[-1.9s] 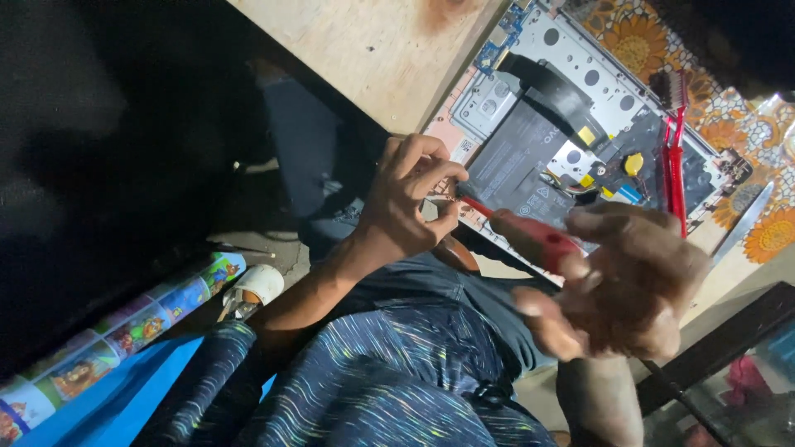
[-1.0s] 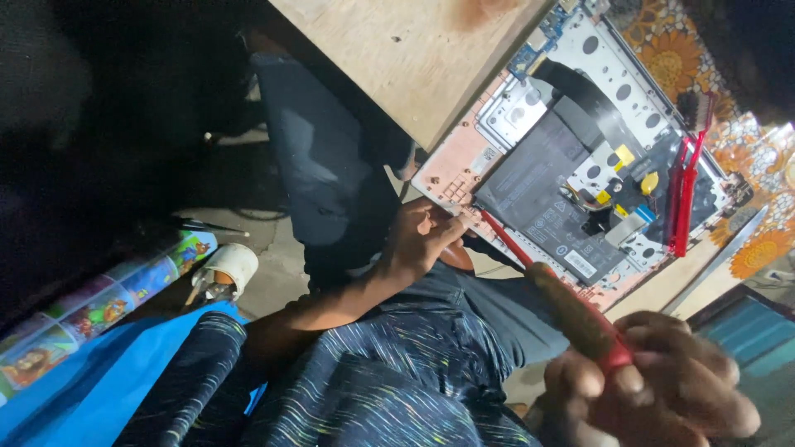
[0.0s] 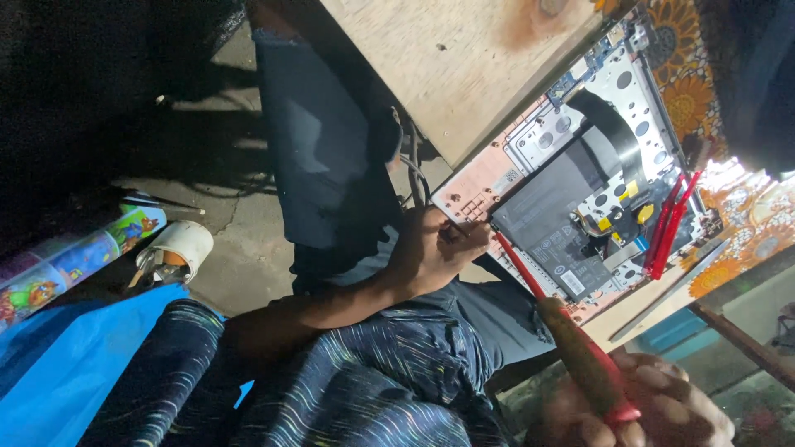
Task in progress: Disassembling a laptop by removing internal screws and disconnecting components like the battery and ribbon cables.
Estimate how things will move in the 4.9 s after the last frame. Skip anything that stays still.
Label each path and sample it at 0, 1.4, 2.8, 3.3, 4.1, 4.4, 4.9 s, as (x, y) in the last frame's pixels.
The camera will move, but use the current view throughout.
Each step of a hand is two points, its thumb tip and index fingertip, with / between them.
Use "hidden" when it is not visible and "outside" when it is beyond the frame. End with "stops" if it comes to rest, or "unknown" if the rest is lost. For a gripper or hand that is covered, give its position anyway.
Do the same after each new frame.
red screwdriver with tan grip: (559, 323) hidden (590, 297) (601, 315) (666, 380) (660, 385) (650, 379)
left hand: (484, 241)/(482, 226) (481, 251)/(474, 234) (454, 52)/(468, 34) (486, 67)/(502, 63) (566, 256)/(578, 244) (564, 260)/(577, 243) (551, 255)/(565, 238)

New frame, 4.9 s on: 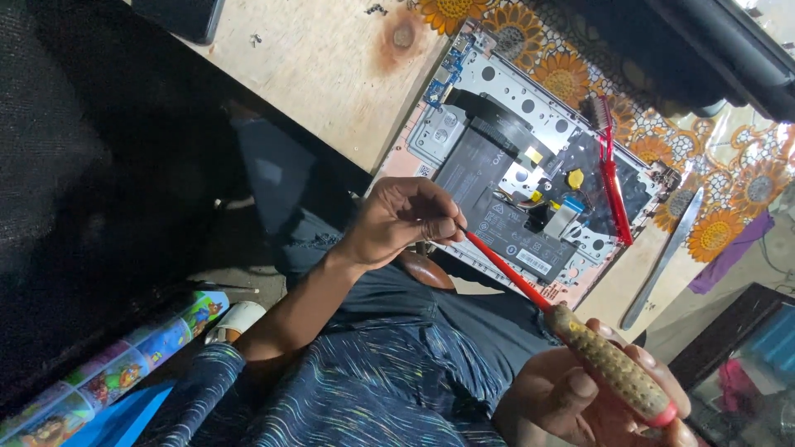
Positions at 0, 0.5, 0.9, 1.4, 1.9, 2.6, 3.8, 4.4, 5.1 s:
red screwdriver with tan grip: (563, 323) (544, 314) (544, 307) (574, 297) (567, 227) (542, 144) (540, 115) (508, 67) (499, 81)
black flat ribbon cable: (497, 118) (497, 118) (497, 118) (497, 118) (434, 24) (399, 25) (401, 26) (405, 27) (407, 25)
tiny black screw: (458, 226) (451, 211) (452, 203) (488, 196) (484, 149) (448, 90) (441, 90) (429, 92) (424, 90)
left hand: (447, 235)/(450, 215) (445, 229)/(445, 206) (447, 228)/(445, 202) (447, 160)/(455, 139) (471, 68)/(471, 31) (432, 46)/(423, 17) (431, 50)/(418, 23) (431, 54)/(420, 25) (433, 54)/(426, 28)
right hand: (592, 368)/(673, 399) (573, 367)/(639, 399) (567, 366)/(639, 407) (598, 356)/(670, 406) (590, 272)/(656, 307) (574, 178)/(619, 186) (585, 131)/(633, 127) (530, 46)/(546, 34) (535, 51)/(541, 70)

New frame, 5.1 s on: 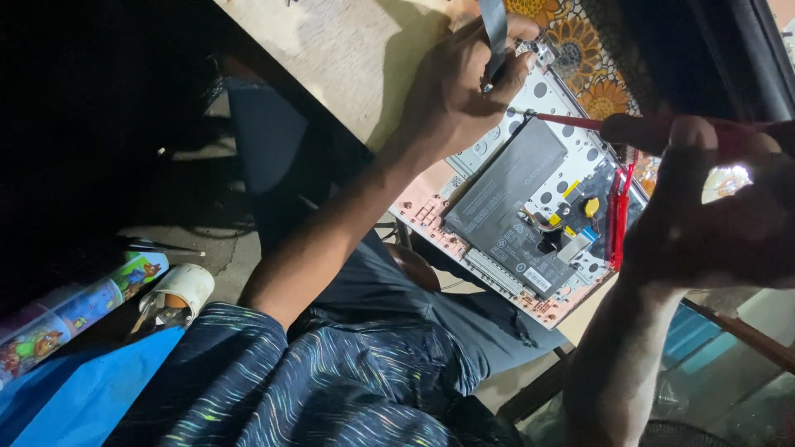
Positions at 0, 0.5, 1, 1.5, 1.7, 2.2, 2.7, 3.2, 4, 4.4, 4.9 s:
right hand: (691, 116)/(671, 129) (710, 128)/(744, 111) (706, 127)/(731, 128) (710, 124)/(721, 134) (697, 146)/(744, 140) (708, 136)/(720, 156) (724, 140)/(737, 140) (714, 142)/(773, 144) (723, 137)/(741, 133) (709, 121)/(689, 134) (700, 113)/(727, 105)

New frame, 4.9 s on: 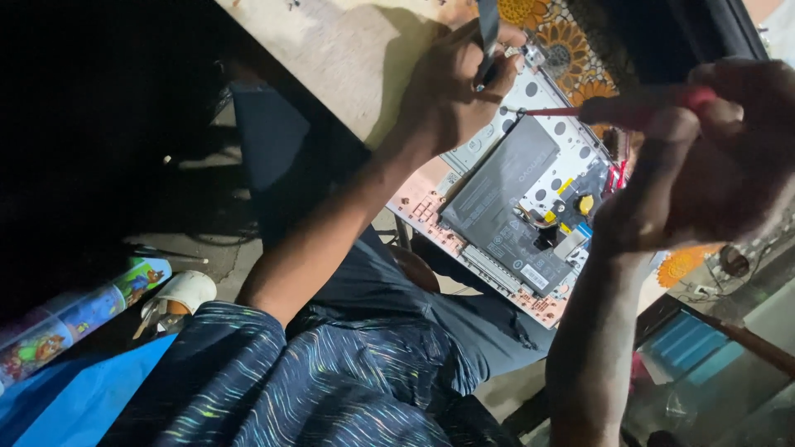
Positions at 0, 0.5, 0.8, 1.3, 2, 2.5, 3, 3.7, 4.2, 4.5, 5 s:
red screwdriver with tan grip: (601, 110) (598, 125) (600, 122) (591, 119) (596, 99) (618, 111) (616, 209) (512, 269) (495, 73) (498, 82) (490, 85)
black flat ribbon cable: (488, 22) (490, 24) (487, 24) (484, 22) (480, 23) (490, 14) (542, 21) (537, 156) stops
left hand: (514, 63)/(518, 46) (514, 63)/(515, 46) (517, 66)/(515, 47) (510, 62)/(514, 46) (502, 60)/(510, 43) (505, 65)/(515, 47) (542, 103)/(529, 64) (511, 287)/(518, 264) (456, 89)/(467, 47) (459, 86)/(474, 54) (448, 99)/(463, 50)
right hand: (683, 98)/(708, 87) (697, 108)/(703, 124) (686, 116)/(710, 123) (641, 98)/(661, 124) (645, 94)/(711, 78) (666, 88)/(733, 97) (649, 223)/(695, 248) (470, 317)/(495, 326) (671, 379)/(690, 392) (657, 365)/(651, 368) (665, 384)/(655, 373)

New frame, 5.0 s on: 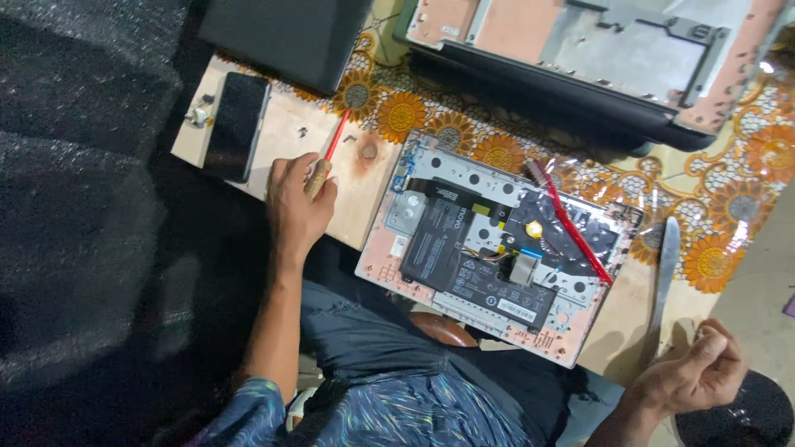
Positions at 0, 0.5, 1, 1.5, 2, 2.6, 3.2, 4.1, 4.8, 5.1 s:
red screwdriver with tan grip: (323, 166) (325, 168) (325, 159) (325, 149) stops
grey metal bracket plate: (478, 21) (478, 21) (478, 21) (500, 12) (513, 35) (492, 213) (455, 207) (462, 168) (463, 145) (478, 123)
left hand: (330, 183)/(318, 158) (336, 189)/(306, 145) (426, 111)/(429, 78) (491, 39)/(501, 7) (519, 46)/(505, 53) (413, 301)/(411, 295) (390, 279)/(385, 274) (405, 241)/(399, 245) (408, 228)/(395, 229) (418, 200)/(412, 199)
right hand: (721, 337)/(710, 330) (721, 359)/(712, 347) (707, 369)/(697, 363) (701, 371)/(688, 364) (720, 388)/(710, 385) (586, 378)/(614, 344) (525, 320)/(536, 301) (544, 282)/(543, 267) (549, 261)/(558, 250) (548, 239)/(559, 229)

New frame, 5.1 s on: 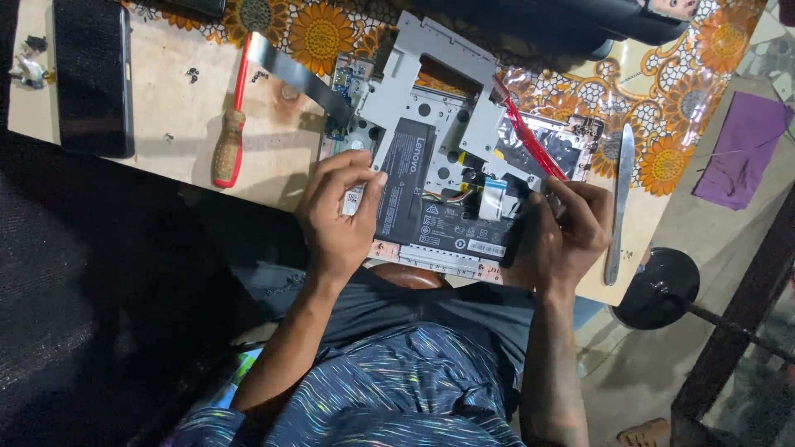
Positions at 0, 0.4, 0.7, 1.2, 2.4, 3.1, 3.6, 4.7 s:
grey metal bracket plate: (445, 52) (439, 62) (447, 61) (453, 58) (417, 103) (409, 110) stops
left hand: (382, 173)/(375, 175) (380, 201)/(381, 201) (460, 212)/(456, 190) (444, 215)/(454, 209) (439, 218)/(449, 206) (376, 212)/(351, 174) (372, 205)/(349, 171) (370, 203)/(349, 167)
right hand: (538, 190)/(550, 177) (530, 206)/(534, 191) (529, 206)/(535, 192) (533, 208)/(540, 196) (529, 209)/(527, 201) (524, 221)/(524, 208) (524, 223)/(523, 211) (528, 226)/(530, 210)

